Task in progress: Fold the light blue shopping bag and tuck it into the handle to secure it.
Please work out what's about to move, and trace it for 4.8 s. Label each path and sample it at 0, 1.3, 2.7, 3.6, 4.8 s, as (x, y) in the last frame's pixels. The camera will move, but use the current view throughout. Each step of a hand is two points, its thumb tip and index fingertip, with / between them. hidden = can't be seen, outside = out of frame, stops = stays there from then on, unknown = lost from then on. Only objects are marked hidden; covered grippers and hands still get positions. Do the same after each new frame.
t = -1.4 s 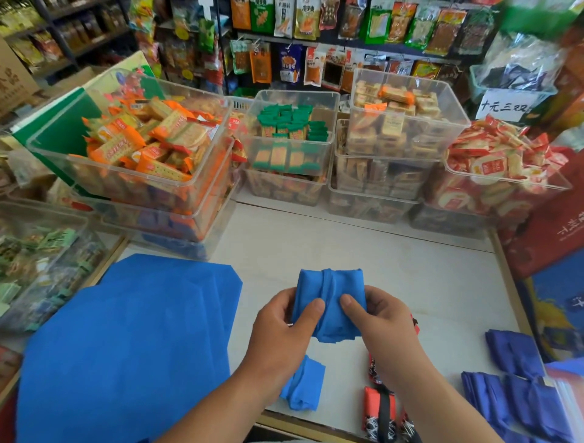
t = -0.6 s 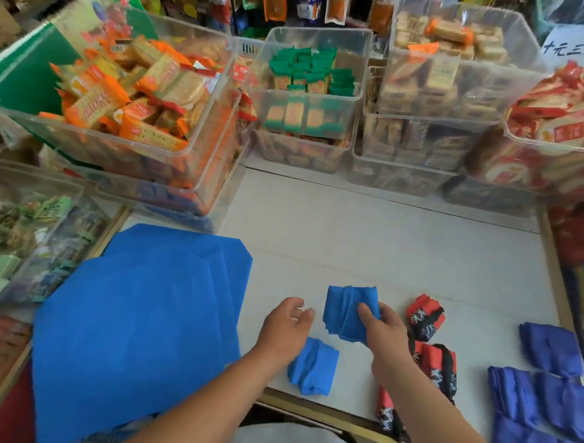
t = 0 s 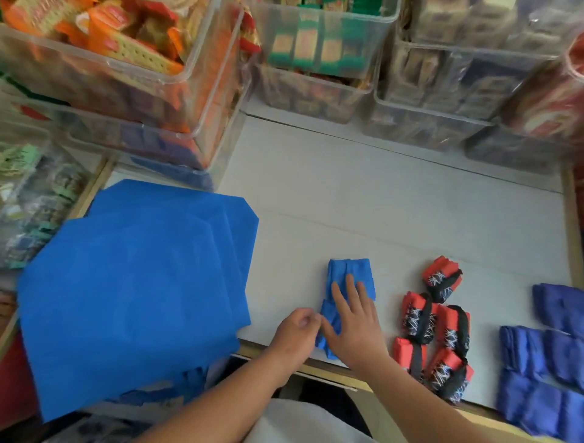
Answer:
light blue shopping bag with handles: (126, 306) (123, 299) (328, 197) (346, 186) (321, 196)
left hand: (317, 314)/(319, 314) (185, 332)/(183, 348) (307, 245)/(300, 230) (284, 168)/(286, 139) (271, 157)/(276, 148)
right hand: (320, 317)/(336, 283) (227, 306)/(221, 283) (379, 215)/(384, 206) (407, 200)/(412, 213) (356, 178)/(358, 166)

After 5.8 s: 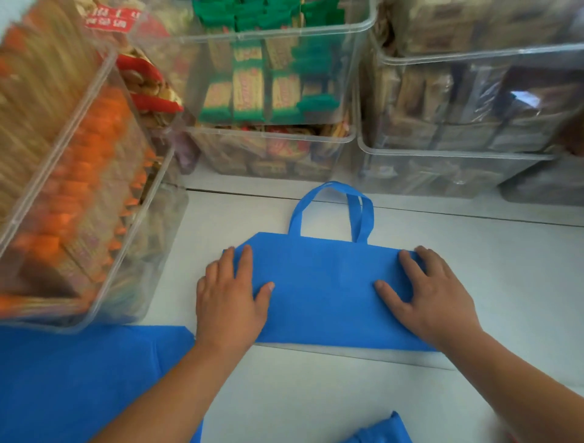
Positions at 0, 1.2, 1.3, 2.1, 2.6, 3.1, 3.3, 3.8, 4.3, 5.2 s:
light blue shopping bag with handles: (330, 291) (333, 303) (334, 303) (331, 280) (332, 261) (328, 261) (327, 264) (337, 280) (334, 279) (371, 284)
left hand: (267, 284)/(244, 252) (287, 337)/(291, 295) (287, 338)/(291, 295) (251, 267)/(245, 278) (261, 237)/(250, 246) (268, 238)/(266, 225) (270, 243)/(268, 227) (272, 269)/(257, 268) (270, 271)/(268, 243) (261, 338)/(262, 328)
right hand: (382, 282)/(404, 253) (370, 290)/(380, 253) (347, 318)/(335, 285) (418, 291)/(419, 289) (419, 251)/(428, 255) (401, 249)/(408, 249) (403, 249)/(409, 249) (417, 260)/(420, 256) (419, 260)/(412, 254) (299, 324)/(323, 303)

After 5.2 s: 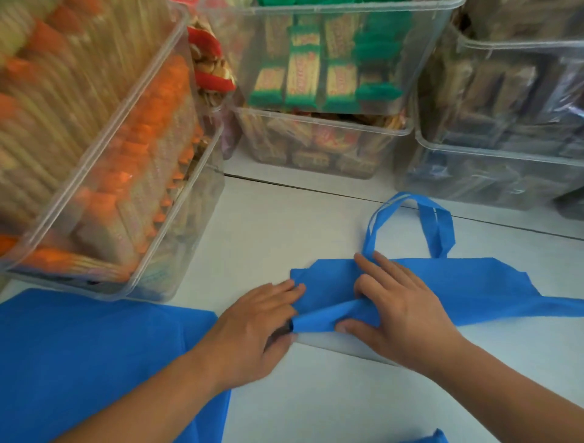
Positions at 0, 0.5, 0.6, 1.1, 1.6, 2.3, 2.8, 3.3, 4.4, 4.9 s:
light blue shopping bag with handles: (420, 288) (432, 324) (432, 327) (422, 333) (433, 340) (389, 317) (383, 317) (386, 322) (387, 285) (379, 276)
left hand: (293, 334)/(294, 324) (315, 388)/(327, 327) (331, 359)/(321, 329) (304, 299)/(296, 315) (364, 350)/(350, 305) (320, 316)/(312, 288) (328, 323)/(318, 281) (338, 333)/(327, 282) (321, 257)/(306, 270) (326, 241)/(309, 240)
right hand: (338, 323)/(363, 304) (405, 345)/(385, 295) (386, 351)/(392, 281) (385, 344)/(394, 257) (380, 345)/(397, 271) (499, 277)/(502, 281) (497, 290)/(504, 299) (418, 345)/(420, 291) (478, 286)/(491, 292) (469, 269)/(477, 270)

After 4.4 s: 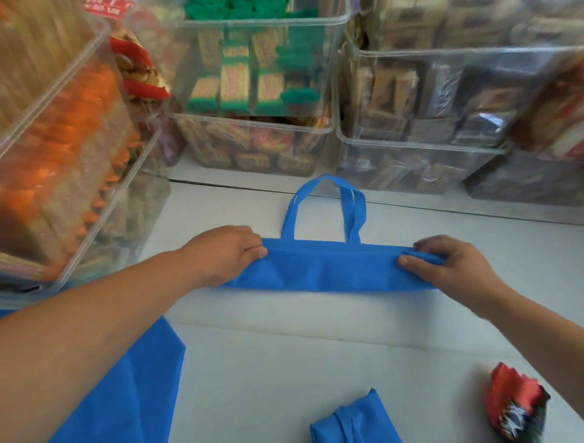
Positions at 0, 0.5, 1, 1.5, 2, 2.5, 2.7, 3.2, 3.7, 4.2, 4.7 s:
light blue shopping bag with handles: (324, 267) (320, 262) (321, 262) (323, 256) (311, 261) (305, 265) (286, 284) (270, 299) (259, 319) (278, 254) (280, 260)
left hand: (264, 248)/(250, 261) (270, 234)/(255, 235) (262, 249)/(277, 233) (284, 262)/(281, 219) (258, 272)/(256, 247) (261, 257)/(235, 271) (228, 288)/(248, 270) (212, 319)/(203, 300) (193, 433)/(235, 374) (256, 235)/(246, 259) (267, 229)/(256, 244)
right hand: (400, 258)/(412, 263) (397, 248)/(403, 248) (401, 243)/(402, 246) (380, 236)/(395, 206) (305, 253)/(329, 223) (305, 256)/(322, 223) (278, 282)/(288, 250) (238, 301)/(277, 268) (226, 354)/(247, 284) (293, 241)/(265, 256) (283, 254)/(300, 281)

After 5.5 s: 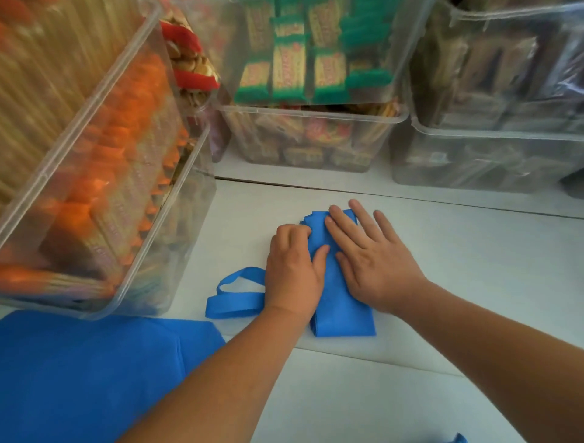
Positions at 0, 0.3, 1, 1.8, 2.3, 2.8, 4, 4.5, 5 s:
light blue shopping bag with handles: (336, 274) (334, 274) (326, 283) (320, 280) (323, 288) outside hidden hidden hidden
left hand: (323, 250)/(308, 238) (348, 333)/(341, 306) (309, 255)/(301, 271) (306, 259)/(306, 241) (313, 270)/(307, 246) outside/(332, 372) unknown
right hand: (343, 253)/(334, 220) (339, 252)/(333, 224) (339, 232)/(315, 255) (328, 249)/(344, 255) (323, 244)/(330, 246) (389, 420)/(366, 371) unknown

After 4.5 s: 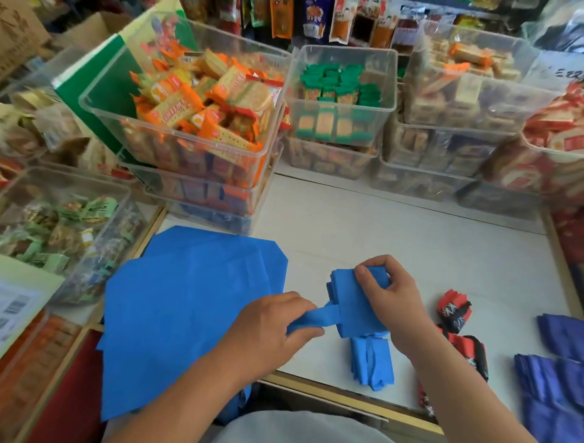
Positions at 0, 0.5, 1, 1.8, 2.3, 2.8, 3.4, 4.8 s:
light blue shopping bag with handles: (358, 301) (418, 311) (408, 310) (315, 309) (309, 317) (309, 314) (307, 311) (303, 312)
left hand: (324, 328)/(319, 318) (349, 348)/(347, 336) (312, 299)/(302, 301) (253, 310)/(248, 312) (251, 311)/(246, 313) (254, 314)/(248, 317) (245, 300)/(249, 294) (270, 295)/(260, 303)
right hand: (358, 265)/(361, 269) (407, 272)/(411, 276) (408, 275)/(410, 278) (315, 296)/(315, 289) (305, 306)/(307, 307) (279, 319)/(292, 292) (288, 310)/(290, 291) (282, 311)/(288, 293)

